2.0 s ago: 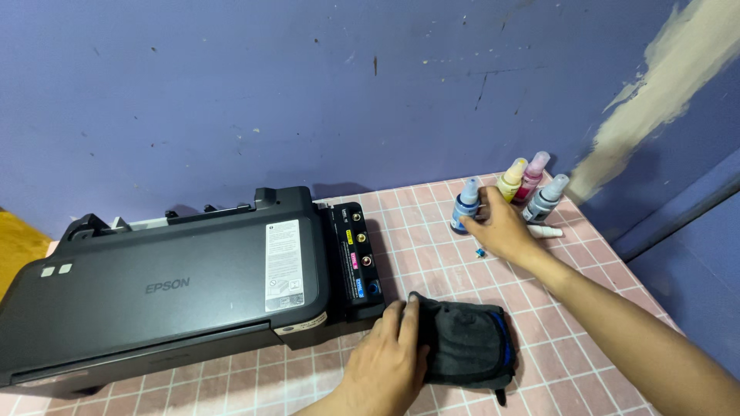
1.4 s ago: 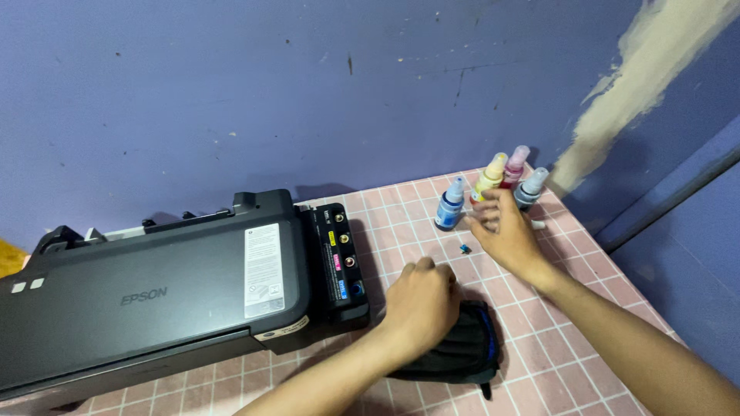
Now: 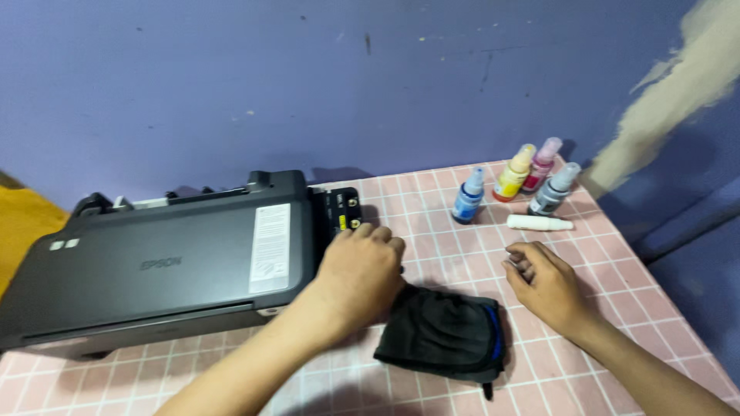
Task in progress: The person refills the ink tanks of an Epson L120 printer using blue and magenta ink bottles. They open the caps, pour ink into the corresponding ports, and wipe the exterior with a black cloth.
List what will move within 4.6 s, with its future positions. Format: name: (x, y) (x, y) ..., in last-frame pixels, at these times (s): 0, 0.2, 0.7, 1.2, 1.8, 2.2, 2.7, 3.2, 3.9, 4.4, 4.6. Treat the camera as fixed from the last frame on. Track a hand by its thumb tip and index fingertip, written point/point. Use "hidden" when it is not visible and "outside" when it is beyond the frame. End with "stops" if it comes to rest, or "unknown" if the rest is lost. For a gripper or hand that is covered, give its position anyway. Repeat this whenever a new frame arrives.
left hand: (392, 275)/(390, 259) (355, 268)/(358, 260) (361, 264)/(363, 261) (365, 271)/(367, 266) (366, 275)/(369, 269) (373, 273)/(376, 269) (383, 276)/(386, 270) (363, 246)/(361, 246) (354, 237)/(353, 237) (358, 242)/(354, 242) (359, 246)/(354, 243)
right hand: (506, 263)/(510, 250) (491, 284)/(486, 268) (425, 282)/(411, 258) (405, 252)/(389, 232) (417, 244)/(396, 225) (421, 244)/(402, 225) (421, 245)/(402, 223) (422, 247)/(405, 220) (392, 269)/(384, 256) (391, 270)/(382, 255) (386, 279)/(379, 263)

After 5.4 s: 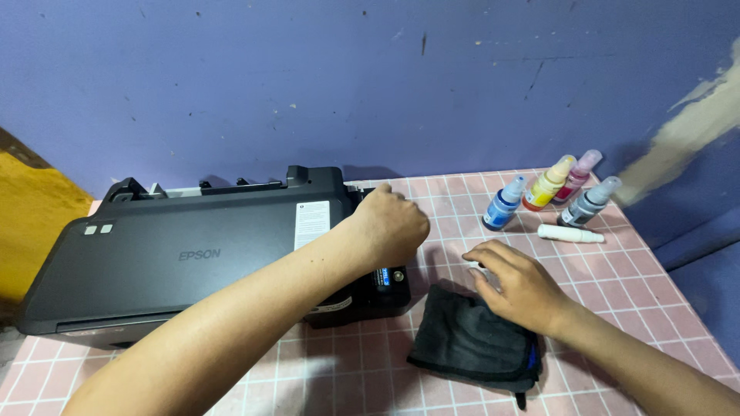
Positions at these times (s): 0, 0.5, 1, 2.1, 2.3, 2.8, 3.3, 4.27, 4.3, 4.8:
magenta ink bottle: (577, 177) (577, 177) (577, 177) (577, 177) (577, 177) (575, 171) (606, 133) (458, 240) (458, 239) (437, 223)
left hand: (404, 239)/(398, 239) (507, 263)/(496, 253) (502, 265)/(502, 263) (589, 172)/(597, 148) (587, 162)/(595, 139) (582, 154)/(595, 135) (624, 126)/(629, 95) (419, 240)/(411, 233) (417, 241)/(410, 235) (404, 243)/(402, 227)
right hand: (476, 276)/(468, 258) (553, 273)/(547, 254) (558, 285)/(554, 268) (600, 168)/(601, 146) (599, 165)/(597, 143) (602, 159)/(596, 145) (633, 114)/(653, 87) (481, 255)/(475, 222) (480, 253)/(475, 220) (441, 240)/(449, 202)

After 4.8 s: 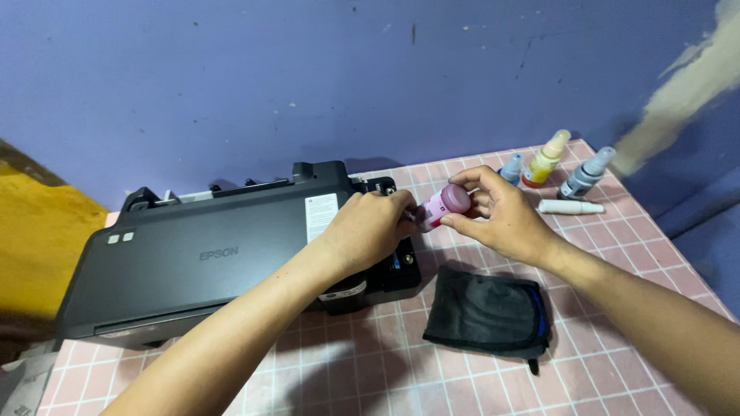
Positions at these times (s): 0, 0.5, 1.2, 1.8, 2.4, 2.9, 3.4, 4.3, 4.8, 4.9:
magenta ink bottle: (442, 207) (410, 198) (406, 206) (409, 207) (405, 198) (405, 198) (409, 204) stops
left hand: (411, 228)/(408, 213) (399, 214)/(389, 198) (370, 212)/(361, 200) (371, 224)/(374, 216) (374, 224)/(376, 217) (374, 225)/(378, 217) (381, 223)/(372, 201) (332, 266)/(303, 225) stops
right hand: (447, 222)/(452, 185) (414, 216)/(401, 172) (415, 219)/(405, 178) (418, 218)/(406, 178) (418, 210)/(405, 170) (415, 212)/(402, 173) (422, 217)/(408, 180) (428, 218)/(423, 180) (422, 221)/(408, 184) (423, 218)/(413, 179)

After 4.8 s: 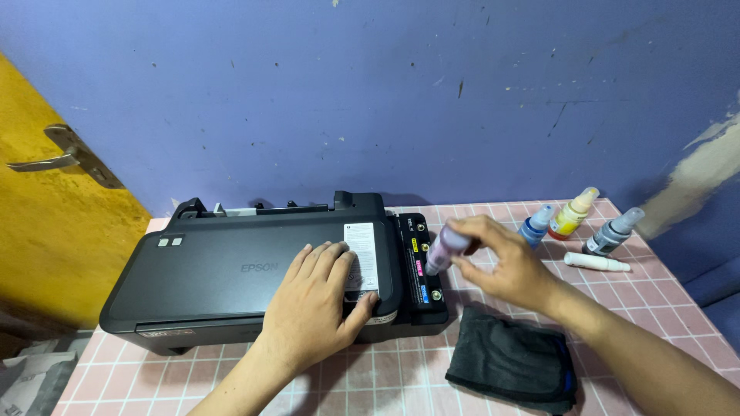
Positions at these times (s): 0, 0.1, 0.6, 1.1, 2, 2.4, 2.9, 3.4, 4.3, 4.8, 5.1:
magenta ink bottle: (447, 246) (447, 245) (446, 244) (446, 244) (482, 275) (522, 302) (551, 341) (557, 364) (549, 361) (603, 305) (616, 324)
black cloth: (511, 359) (511, 359) (511, 359) (511, 359) (511, 359) (511, 359) (516, 370) (515, 355) (509, 351) (474, 355) (474, 355)
left hand: (369, 296)/(346, 254) (369, 296)/(346, 254) (369, 297)/(346, 255) (369, 298)/(346, 255) (393, 309)/(377, 262) (469, 352)/(445, 348) (496, 347)/(480, 343) (504, 342)/(503, 314) (503, 347)/(513, 316) (538, 313)/(535, 295) (544, 295)/(534, 283)
right hand: (455, 263)/(447, 226) (457, 259)/(451, 222) (454, 257)/(450, 220) (455, 257)/(451, 220) (489, 292)/(488, 265) (534, 323)/(535, 297) (563, 376)/(537, 327) (557, 399)/(539, 327) (556, 396)/(532, 336) (587, 336)/(595, 290) (601, 352)/(609, 310)

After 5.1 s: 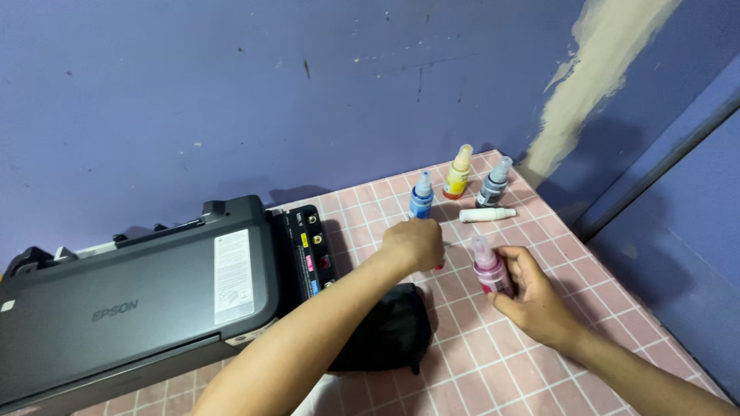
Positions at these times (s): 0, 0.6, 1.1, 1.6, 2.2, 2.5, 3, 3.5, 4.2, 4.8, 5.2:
magenta ink bottle: (490, 269) (488, 231) (445, 195) (429, 200) stops
black cloth: (387, 332) (387, 332) (387, 332) (387, 332) (387, 332) (387, 332) (387, 332) (387, 332) (371, 334) (394, 308) (350, 267)
small magenta ink tank plug: (439, 266) (439, 268) hidden hidden hidden hidden hidden hidden hidden (324, 258) (324, 258)
left hand: (436, 256)/(428, 246) (440, 263)/(426, 261) (435, 261)/(420, 252) (384, 245)/(374, 234) (319, 248)/(319, 246) (315, 261)/(313, 253) (320, 262)/(317, 255) (314, 259)/(312, 250) (305, 240)/(337, 272) (368, 338)/(358, 325) (343, 353)/(333, 316)
right hand: (489, 295)/(491, 255) (478, 253)/(493, 217) (439, 215)/(452, 184) (433, 187)/(446, 155) (407, 187)/(405, 159) (384, 227)/(380, 205) (376, 284)/(369, 265) (373, 297)/(368, 274) (357, 315)/(362, 295) (390, 272)/(390, 271) (348, 266)/(335, 246)

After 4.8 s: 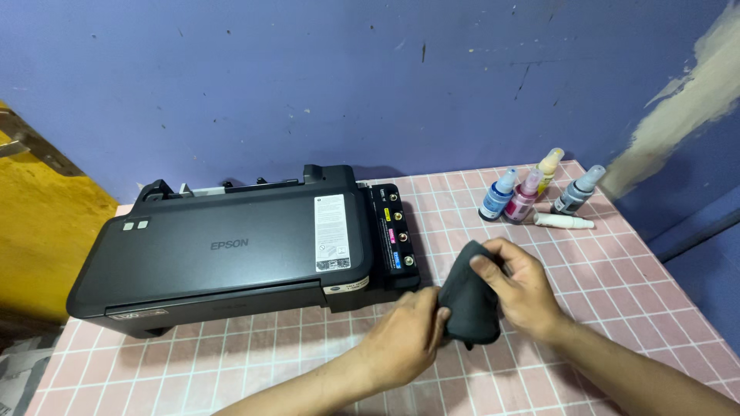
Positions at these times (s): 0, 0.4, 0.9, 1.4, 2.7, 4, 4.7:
black cloth: (469, 295) (434, 249) (430, 262) (422, 255) (426, 267) (380, 183) (417, 207)
left hand: (450, 314)/(438, 302) (420, 324)/(418, 287) (418, 321)/(413, 290) (421, 316)/(413, 287) (330, 241)/(306, 206) stops
right hand: (473, 260)/(469, 260) (433, 246)/(425, 225) (430, 244)/(408, 235) (429, 269)/(411, 243) (429, 265)/(396, 245) (390, 196)/(367, 190) (418, 193)/(393, 177)

